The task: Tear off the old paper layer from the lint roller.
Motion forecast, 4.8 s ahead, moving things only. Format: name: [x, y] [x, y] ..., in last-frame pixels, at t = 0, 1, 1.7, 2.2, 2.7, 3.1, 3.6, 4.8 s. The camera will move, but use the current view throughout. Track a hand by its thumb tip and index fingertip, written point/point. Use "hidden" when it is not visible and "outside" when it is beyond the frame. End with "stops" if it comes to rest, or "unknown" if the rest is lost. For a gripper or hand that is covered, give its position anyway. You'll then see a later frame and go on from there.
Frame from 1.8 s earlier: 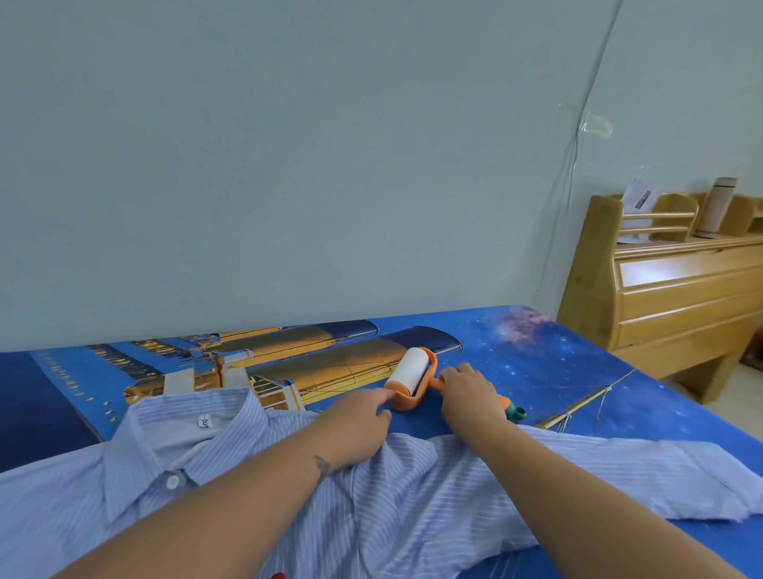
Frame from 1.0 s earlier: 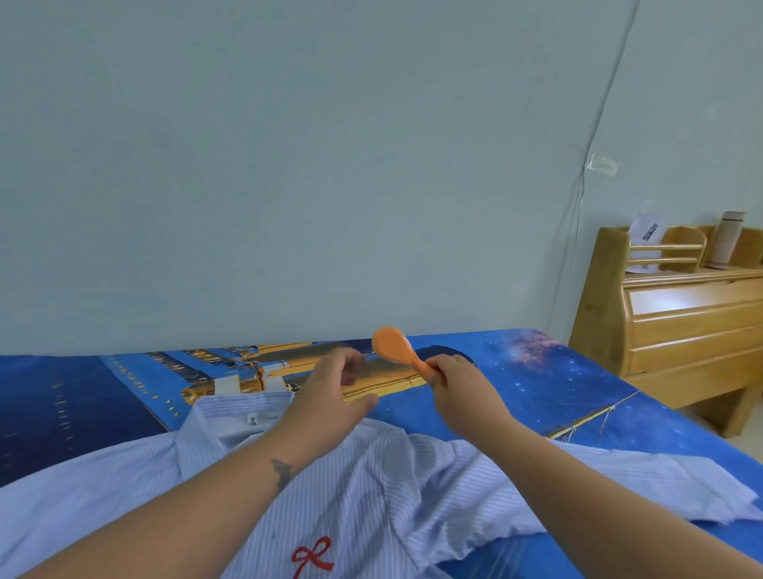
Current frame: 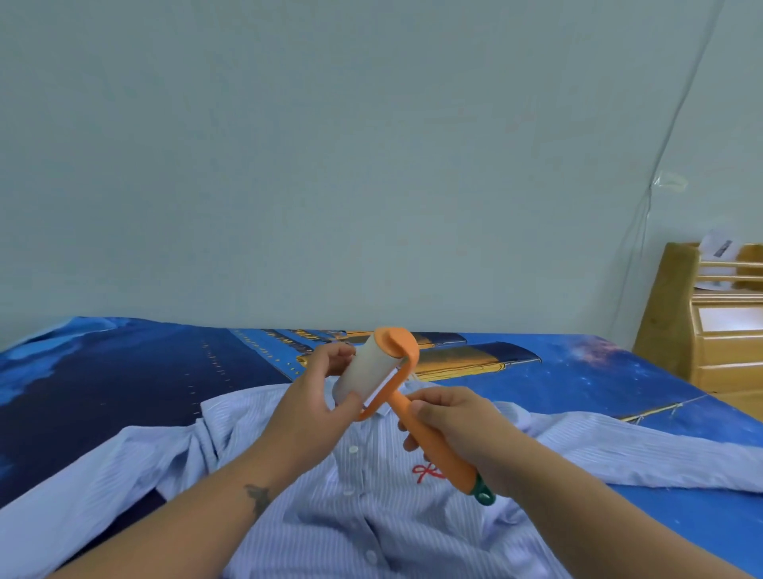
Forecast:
orange lint roller: [397, 399] [383, 401] [381, 408] [378, 408] [373, 407] [373, 408] [371, 409] [380, 416]
left hand: [360, 387]/[355, 348] [336, 417]/[327, 365] [323, 401]/[317, 390] [329, 406]/[305, 390] [318, 397]/[305, 394] [318, 399]/[308, 385] [318, 400]/[301, 399] [273, 358]/[282, 376]
right hand: [413, 403]/[396, 411] [408, 416]/[378, 431] [403, 418]/[372, 426] [395, 419]/[365, 429] [388, 417]/[355, 427] [389, 420]/[355, 430] [386, 421]/[354, 431] [395, 430]/[367, 438]

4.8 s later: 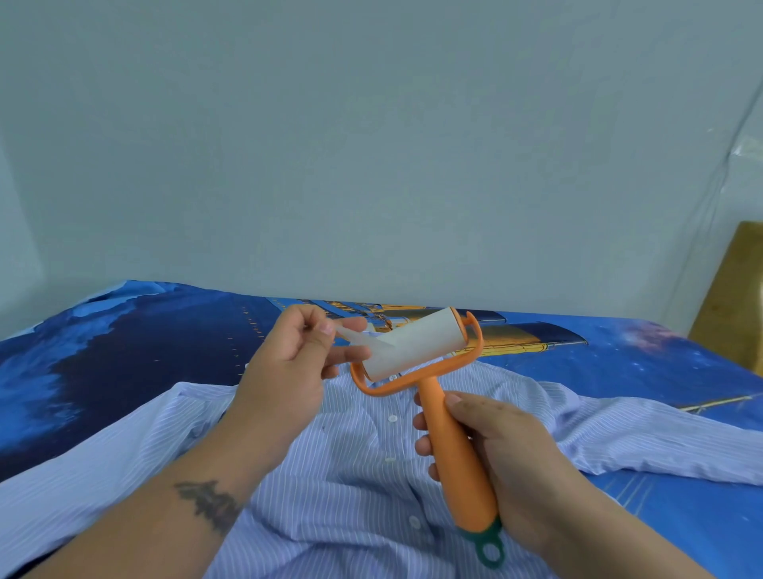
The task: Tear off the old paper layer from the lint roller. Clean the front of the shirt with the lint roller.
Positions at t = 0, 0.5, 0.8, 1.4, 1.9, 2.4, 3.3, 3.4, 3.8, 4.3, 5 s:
orange lint roller: [429, 384] [428, 385] [422, 385] [414, 388] [426, 384] [437, 381] [431, 355] [429, 351] [432, 334] [420, 341] [347, 370]
white lint roller paper sheet: [365, 340] [337, 341] [362, 355] [355, 356] [351, 326] [335, 310] [257, 296] [262, 300] [245, 289] [233, 318] [228, 325]
left hand: [323, 319]/[333, 337] [308, 312]/[324, 335] [346, 344]/[354, 332] [350, 347]/[351, 350] [301, 320]/[306, 324] [301, 321]/[296, 304] [229, 307]/[232, 311] [225, 312]/[227, 306] [222, 295]/[223, 292] [225, 324]/[224, 298] [272, 351]/[255, 362]
right hand: [445, 399]/[416, 406] [443, 400]/[414, 405] [439, 400]/[409, 405] [430, 403]/[404, 409] [440, 397]/[418, 404] [450, 390]/[426, 396] [446, 368]/[426, 367] [442, 363]/[423, 363] [443, 345]/[429, 343] [431, 346]/[416, 348] [365, 362]/[356, 353]

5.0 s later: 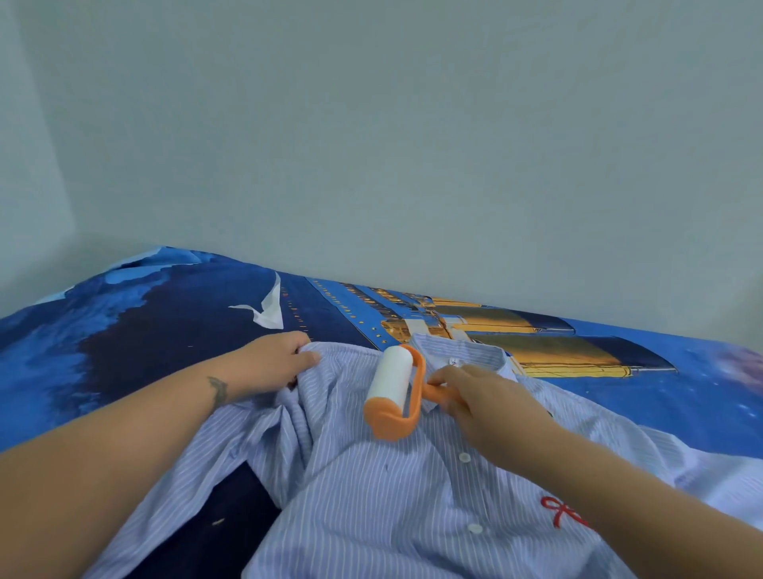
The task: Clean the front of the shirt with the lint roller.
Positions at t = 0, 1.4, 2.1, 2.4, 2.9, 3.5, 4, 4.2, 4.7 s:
orange lint roller: [412, 392] [451, 422] [392, 389] [371, 381] [525, 409] [431, 460] [347, 473] [369, 475] [549, 476]
blue striped shirt: [429, 501] [440, 514] [441, 508] [436, 512] [451, 521] [447, 546] [435, 554] [436, 555] [444, 548]
left hand: [321, 353]/[302, 365] [282, 359]/[270, 369] [317, 356]/[309, 362] [318, 347]/[308, 362] [319, 359]/[313, 344] [331, 380]/[327, 384] [320, 386]/[329, 383] [328, 379]/[327, 383] [329, 380]/[327, 386]
right hand: [437, 386]/[424, 371] [477, 421]/[460, 420] [419, 383]/[411, 386] [395, 377]/[395, 381] [556, 398]/[531, 398] [465, 445]/[429, 439] [380, 456]/[373, 449] [401, 464]/[387, 450] [568, 474]/[550, 465]

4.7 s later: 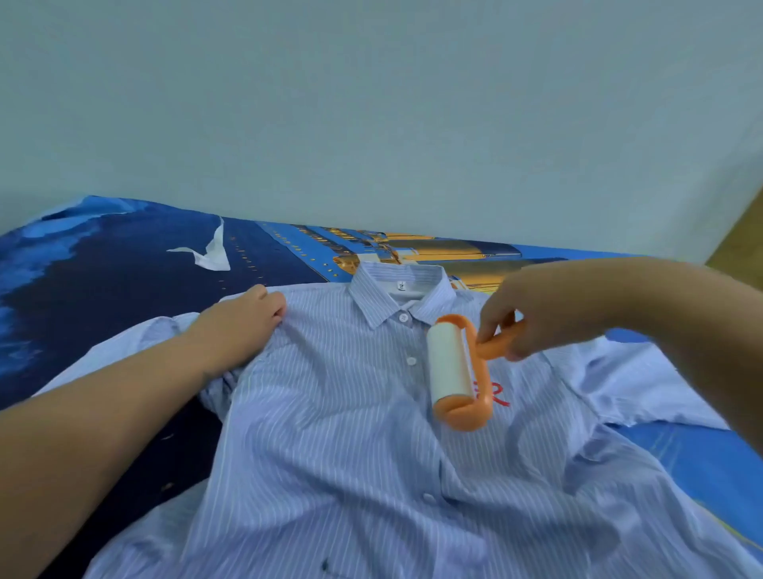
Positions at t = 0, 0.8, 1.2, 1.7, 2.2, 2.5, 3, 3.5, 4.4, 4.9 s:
orange lint roller: [473, 363] [488, 324] [456, 316] [525, 334] [587, 265] [499, 265] [465, 274] [478, 253] [451, 246] [461, 245]
blue striped shirt: [399, 448] [412, 427] [408, 429] [408, 424] [410, 412] [402, 399] [399, 386] [395, 382] [401, 358] [403, 371]
left hand: [278, 311]/[277, 318] [416, 299]/[410, 306] [410, 297]/[407, 306] [407, 291]/[403, 303] [342, 269]/[352, 272] [321, 291]/[325, 287] [317, 279]/[317, 281] [305, 275]/[319, 279] [304, 255]/[340, 240] [347, 250]/[358, 249]
right hand: [487, 358]/[475, 355] [505, 314]/[493, 318] [480, 313]/[473, 314] [552, 334]/[537, 335] [591, 289]/[593, 295] [505, 289]/[510, 292] [462, 292]/[472, 298] [477, 284]/[478, 280] [464, 263]/[462, 265] [472, 252]/[477, 244]

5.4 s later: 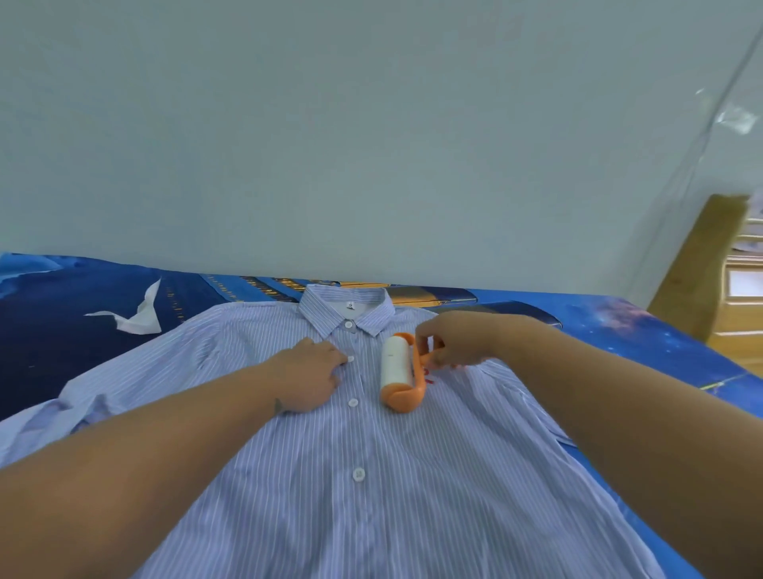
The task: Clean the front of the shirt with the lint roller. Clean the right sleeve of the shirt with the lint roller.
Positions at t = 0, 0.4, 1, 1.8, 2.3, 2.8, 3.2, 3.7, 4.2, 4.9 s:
orange lint roller: [411, 368] [393, 368] [522, 387] [488, 364] [480, 364] [633, 418] [652, 364] [634, 383] [672, 360] [544, 369]
blue striped shirt: [358, 454] [358, 454] [358, 454] [358, 454] [358, 454] [358, 454] [403, 442] [447, 429] [462, 418] [507, 449]
left hand: [341, 374]/[348, 354] [343, 374]/[352, 351] [333, 376]/[364, 357] [435, 382]/[431, 358] [431, 383]/[405, 351] [433, 387]/[406, 370] [475, 337]/[477, 339] [474, 331]/[477, 335] [484, 325]/[486, 320] [483, 353]/[485, 347]
right hand: [423, 363]/[424, 357] [407, 361]/[408, 354] [538, 384]/[541, 380] [501, 362]/[502, 359] [497, 367]/[501, 364] [655, 426]/[654, 416] [673, 386]/[685, 397] [651, 398]/[654, 408] [700, 376]/[691, 384] [555, 368]/[561, 367]

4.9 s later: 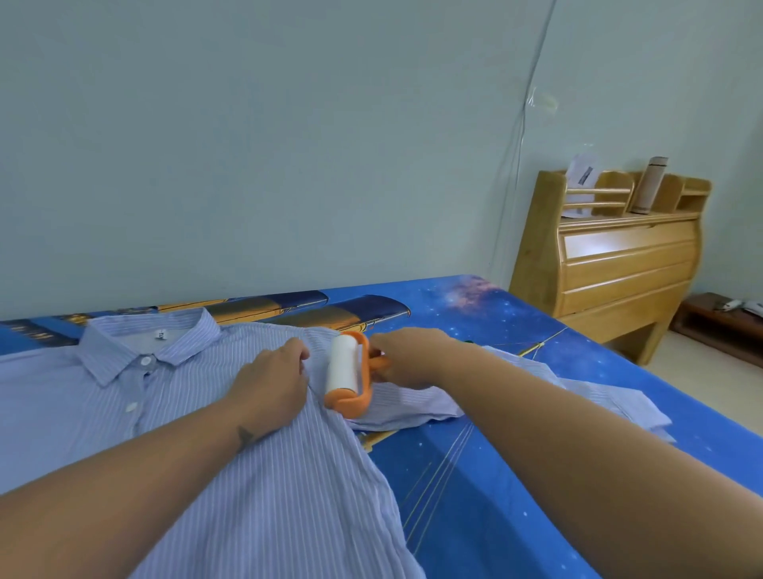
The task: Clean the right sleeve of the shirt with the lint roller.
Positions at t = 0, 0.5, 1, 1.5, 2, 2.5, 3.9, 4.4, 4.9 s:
orange lint roller: [359, 370] [425, 381] [485, 385] [402, 378] [524, 359] [565, 356] [500, 387] [560, 395] [671, 410]
blue striped shirt: [256, 484] [256, 484] [256, 484] [256, 484] [256, 484] [266, 406] [256, 414] stops
left hand: [300, 364]/[306, 356] [296, 377]/[311, 368] [341, 374]/[366, 359] [346, 381]/[358, 355] [345, 376]/[355, 366] [487, 396]/[476, 384] [449, 405]/[446, 375] stops
right hand: [369, 367]/[378, 364] [441, 378]/[445, 382] [505, 378]/[508, 382] [427, 371]/[424, 370] [536, 376]/[542, 384] [568, 394]/[576, 371] [528, 386]/[519, 376] [587, 387]/[563, 378] [706, 396]/[678, 396]

